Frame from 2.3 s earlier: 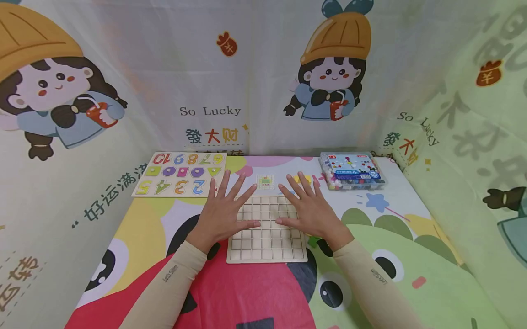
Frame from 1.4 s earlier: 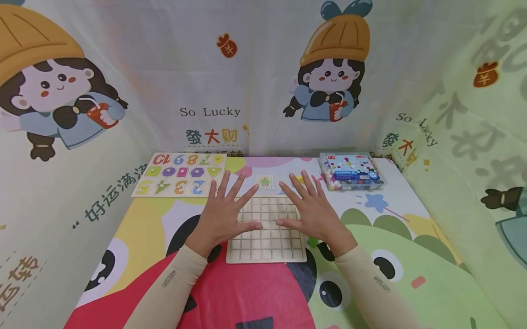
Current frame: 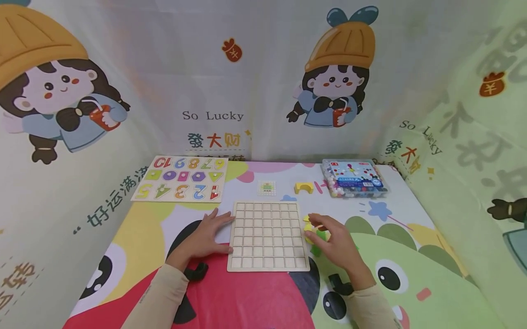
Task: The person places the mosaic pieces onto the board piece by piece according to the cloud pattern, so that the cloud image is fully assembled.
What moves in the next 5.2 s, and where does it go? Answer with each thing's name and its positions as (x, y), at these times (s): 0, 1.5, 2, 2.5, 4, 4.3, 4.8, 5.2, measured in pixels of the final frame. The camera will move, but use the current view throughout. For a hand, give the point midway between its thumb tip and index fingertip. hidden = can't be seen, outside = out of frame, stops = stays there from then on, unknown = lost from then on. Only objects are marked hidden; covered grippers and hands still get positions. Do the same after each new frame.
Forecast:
orange square mosaic tile: hidden (316, 220) (316, 218) (314, 213) (267, 211) stops
right hand: (308, 227) (316, 219) (315, 221) (311, 217) (264, 214) (264, 214) (279, 208) (309, 210)

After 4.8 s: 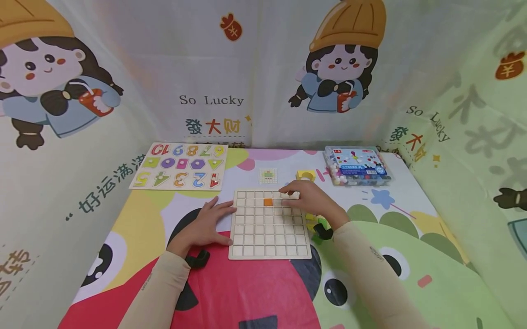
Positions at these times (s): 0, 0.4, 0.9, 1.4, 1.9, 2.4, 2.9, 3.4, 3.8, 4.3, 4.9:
yellow quarter-circle mosaic tile: hidden (329, 207) (329, 207) (329, 206) (329, 206) (311, 200) (281, 203) (276, 202) stops
right hand: (282, 199) (312, 200) (329, 207) (330, 209) (330, 208) (308, 203) (279, 206) (274, 206) stops

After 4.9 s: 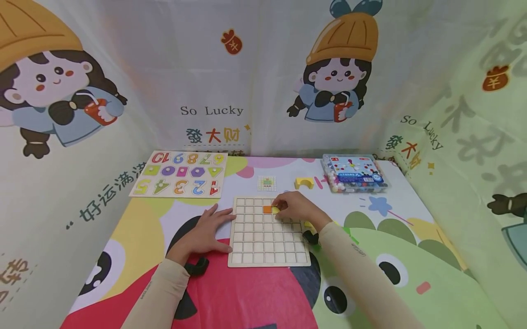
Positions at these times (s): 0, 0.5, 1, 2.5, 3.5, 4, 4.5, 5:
yellow quarter-circle mosaic tile: (334, 223) (334, 223) (334, 223) (331, 219) (288, 215) (285, 217) stops
right hand: (274, 213) (308, 208) (331, 222) (331, 223) (287, 219) (284, 222) stops

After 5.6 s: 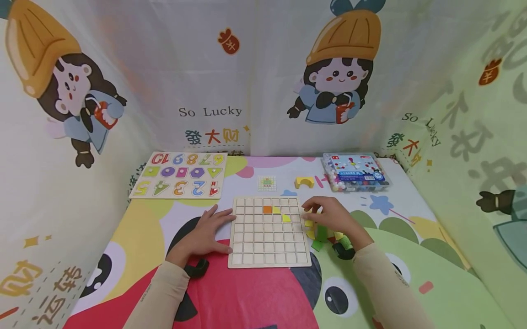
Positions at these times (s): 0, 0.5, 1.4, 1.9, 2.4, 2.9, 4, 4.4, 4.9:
yellow quarter-circle mosaic tile: (338, 235) (338, 235) (338, 235) (338, 234) (336, 227) (311, 219) (286, 225) stops
right hand: (304, 215) (329, 226) (338, 240) (337, 240) (331, 230) (307, 225) (282, 231) stops

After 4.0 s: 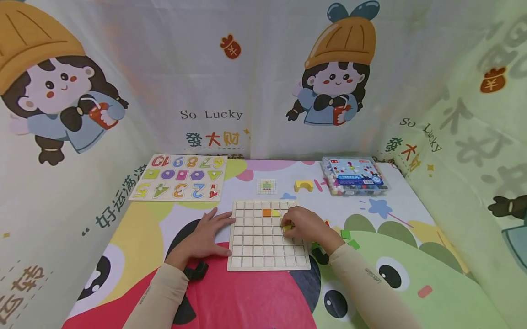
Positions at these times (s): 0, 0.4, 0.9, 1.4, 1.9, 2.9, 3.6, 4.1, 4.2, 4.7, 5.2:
yellow quarter-circle mosaic tile: (308, 216) (308, 216) (308, 216) (308, 216) (308, 216) (310, 219) (312, 218) (287, 211) (277, 210) (260, 210) (257, 213)
right hand: (282, 234) (282, 234) (283, 234) (297, 229) (310, 219) (311, 223) (310, 223) (282, 217) (275, 215) (258, 216) (255, 217)

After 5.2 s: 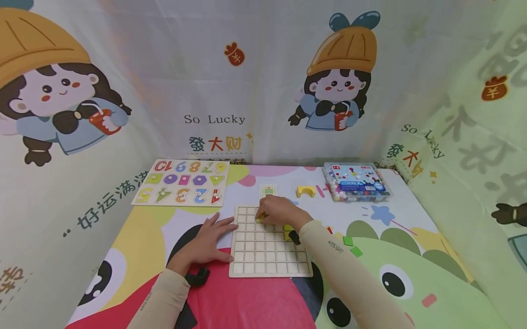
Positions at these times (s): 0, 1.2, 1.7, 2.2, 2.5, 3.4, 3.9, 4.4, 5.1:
yellow quarter-circle mosaic tile: (311, 232) (311, 232) (311, 232) (311, 232) (310, 231) (311, 229) (294, 219) (260, 219) (249, 225)
right hand: (257, 222) (260, 222) (288, 218) (311, 229) (311, 232) (310, 233) (294, 221) (260, 223) (247, 230)

